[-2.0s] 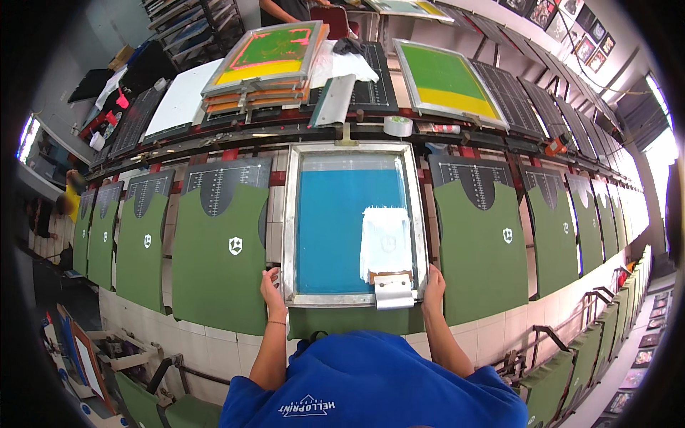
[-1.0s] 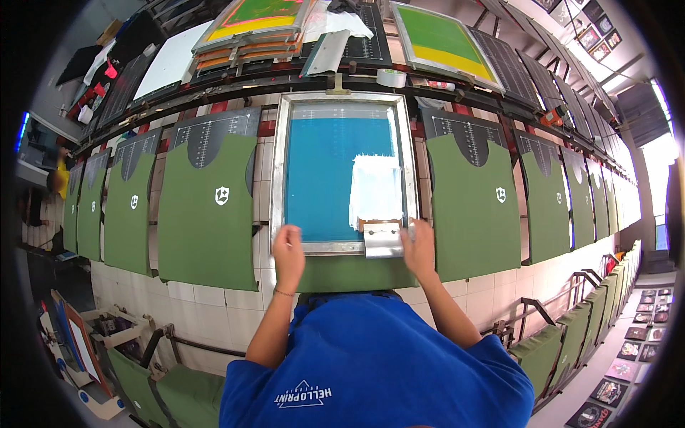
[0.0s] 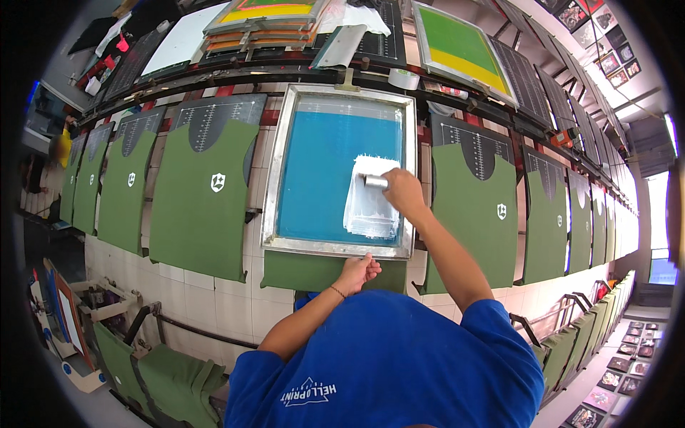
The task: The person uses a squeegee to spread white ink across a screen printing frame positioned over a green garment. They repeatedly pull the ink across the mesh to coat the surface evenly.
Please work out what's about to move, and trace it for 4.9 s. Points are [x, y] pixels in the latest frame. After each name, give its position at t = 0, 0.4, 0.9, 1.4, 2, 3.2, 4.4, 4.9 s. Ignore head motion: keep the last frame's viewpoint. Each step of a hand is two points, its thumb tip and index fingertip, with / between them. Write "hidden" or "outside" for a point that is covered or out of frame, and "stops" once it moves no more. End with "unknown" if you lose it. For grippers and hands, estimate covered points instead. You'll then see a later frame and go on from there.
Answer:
aluminium screen printing frame with blue mesh: [342, 169] [345, 170] [345, 170] [345, 170] [345, 170] [345, 171] [485, 191] [483, 189]
squeegee with metal handle: [377, 182] [373, 232] [380, 174] [374, 232] [377, 222] [371, 239] [496, 247] [495, 247]
left hand: [370, 253]/[375, 262] [368, 265]/[359, 259] [372, 179]/[380, 173] [363, 240]/[371, 229] [367, 230]/[375, 220] [256, 206]/[259, 210] [420, 225]/[417, 225] [421, 225]/[417, 225]
right hand: [389, 192]/[386, 182] [386, 245]/[380, 231] [393, 180]/[386, 173] [385, 240]/[378, 227] [390, 231]/[383, 218] [412, 224]/[409, 217] [523, 235]/[517, 230] [520, 233]/[515, 228]

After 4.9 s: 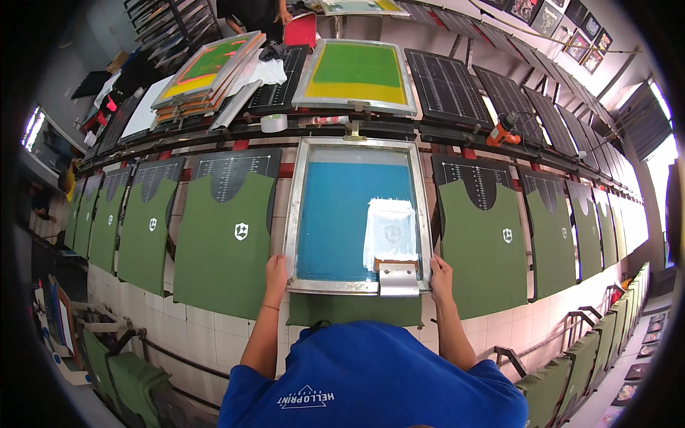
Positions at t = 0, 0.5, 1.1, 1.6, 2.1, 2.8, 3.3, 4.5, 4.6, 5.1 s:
squeegee with metal handle: [398, 278] [392, 286] [393, 281] [390, 280] [391, 218] [389, 233] [389, 275] [388, 241] [389, 220] [389, 274]
left hand: [282, 257]/[286, 258] [276, 262]/[284, 262] [279, 258]/[281, 258] [376, 304]/[379, 309] [384, 290]/[389, 300] [384, 291]/[389, 300] [385, 301]/[376, 294] [382, 247]/[388, 240] [382, 228]/[390, 219] [382, 286]/[390, 273]
right hand: [432, 259]/[427, 254] [426, 263]/[423, 258] [427, 258]/[425, 254] [400, 300]/[398, 281] [404, 225]/[401, 218] [400, 239]/[397, 232] [401, 285]/[395, 272] [400, 248]/[393, 237] [401, 228]/[395, 219] [399, 282]/[394, 269]

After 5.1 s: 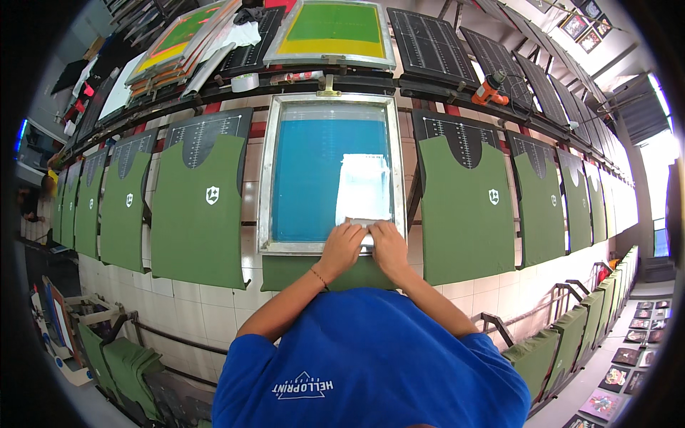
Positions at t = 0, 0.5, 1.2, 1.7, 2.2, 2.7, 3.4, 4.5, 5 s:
aluminium screen printing frame with blue mesh: [331, 171] [331, 171] [333, 171] [410, 195] [470, 183] [470, 176] [463, 178] [456, 176] [455, 174]
squeegee with metal handle: [366, 232] [367, 240] [372, 238] [446, 271] [500, 241] [504, 230] stops
left hand: [359, 246]/[366, 231] [280, 216]/[274, 208] [255, 215]/[260, 217] [327, 240]/[332, 240] [404, 218]/[404, 219] [411, 214]/[408, 216] [390, 222]/[396, 221] [465, 246]/[463, 250] [493, 262]/[487, 269]
right hand: [377, 241]/[371, 226] [392, 239]/[395, 226] [412, 222]/[408, 222] [480, 258]/[472, 256] [519, 229]/[511, 229] [521, 217]/[513, 217] [516, 221]/[508, 218] [516, 219]/[508, 221] [517, 217]/[511, 216]

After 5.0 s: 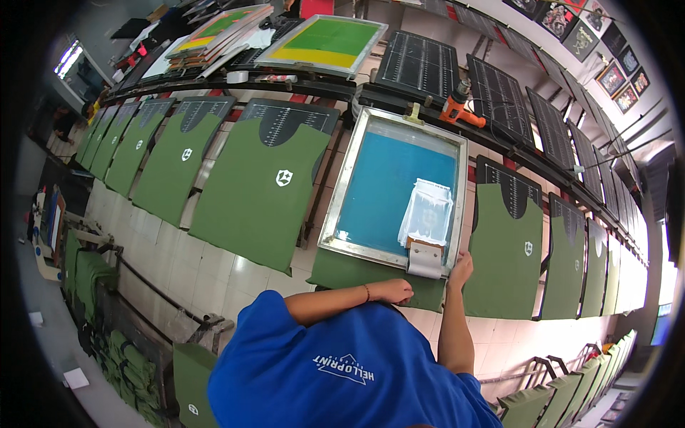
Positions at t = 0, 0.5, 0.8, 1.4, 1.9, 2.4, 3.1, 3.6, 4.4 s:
squeegee with metal handle: [425, 258] [422, 257] [425, 235] [426, 219] [418, 255] [431, 218] [430, 198] [412, 257] [405, 258]
left hand: [412, 293]/[405, 300] [410, 283]/[409, 291] [406, 269]/[410, 279] [409, 271]/[413, 280] [412, 260]/[415, 251] [424, 223]/[435, 214] [425, 203]/[434, 195] [404, 270]/[416, 257] [316, 201]/[316, 208]
right hand: [466, 253]/[460, 252] [426, 276]/[427, 258] [434, 244]/[433, 232] [435, 227]/[433, 218] [428, 264]/[427, 250] [440, 226]/[436, 215] [441, 204]/[436, 198] [423, 271]/[421, 255] [448, 248]/[446, 242]

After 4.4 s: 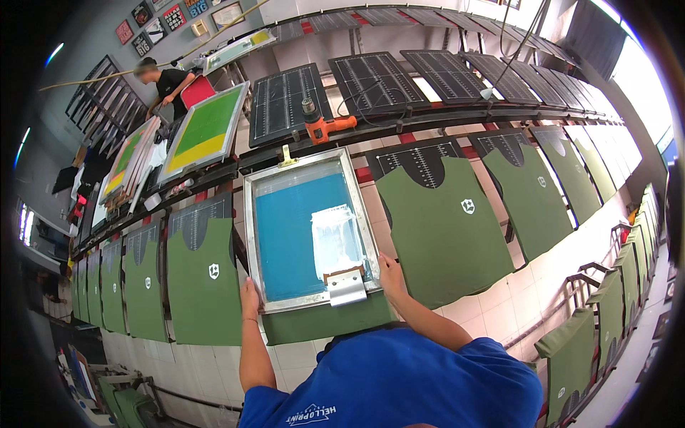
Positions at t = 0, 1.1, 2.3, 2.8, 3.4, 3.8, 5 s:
aluminium screen printing frame with blue mesh: [306, 228] [437, 208] [440, 196] [438, 198] [442, 199] [431, 200] [436, 199]
squeegee with metal handle: [346, 287] [478, 259] [476, 248] [473, 251] [479, 242] stops
left hand: [247, 277]/[254, 282] [381, 268]/[379, 267] [376, 260]/[382, 254] [376, 261]/[381, 259] [478, 260]/[475, 261] [481, 258]/[485, 265] [483, 254]/[478, 247]
right hand: [381, 258]/[379, 252] [504, 231]/[498, 227] [508, 221]/[501, 221] [503, 224]/[500, 225] [488, 241]/[490, 226] [490, 247]/[483, 234] [489, 246]/[483, 237]

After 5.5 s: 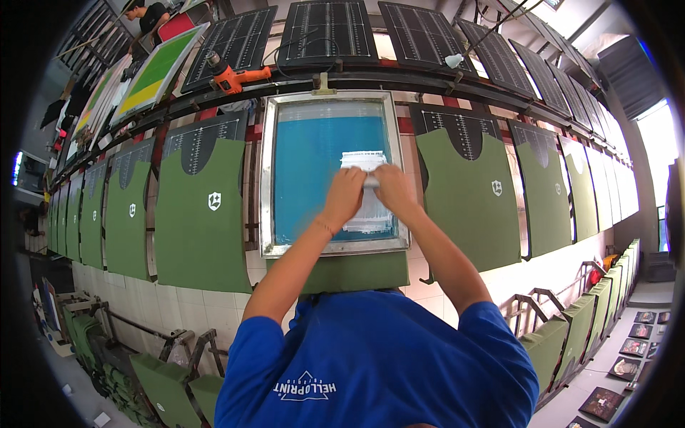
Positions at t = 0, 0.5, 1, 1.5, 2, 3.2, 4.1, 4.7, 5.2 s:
aluminium screen printing frame with blue mesh: [333, 171] [333, 171] [333, 171] [333, 171] [330, 166] [469, 175] stops
squeegee with metal handle: [369, 180] [370, 214] [372, 209] [363, 240] [361, 240] [498, 238] [502, 227] [491, 232] [491, 232]
left hand: [358, 188]/[365, 178] [360, 221]/[366, 211] [360, 219]/[368, 208] [350, 255]/[347, 238] [248, 215]/[251, 218] [413, 220]/[410, 224] [411, 216]/[409, 217] [392, 222]/[397, 220] [402, 225]/[402, 224]
right hand: [381, 185]/[374, 178] [382, 220]/[374, 209] [382, 213]/[375, 204] [373, 259]/[371, 240] [397, 220]/[400, 213] [522, 223]/[517, 217] [532, 211]/[524, 207] [519, 216]/[515, 218] [520, 215]/[514, 219]

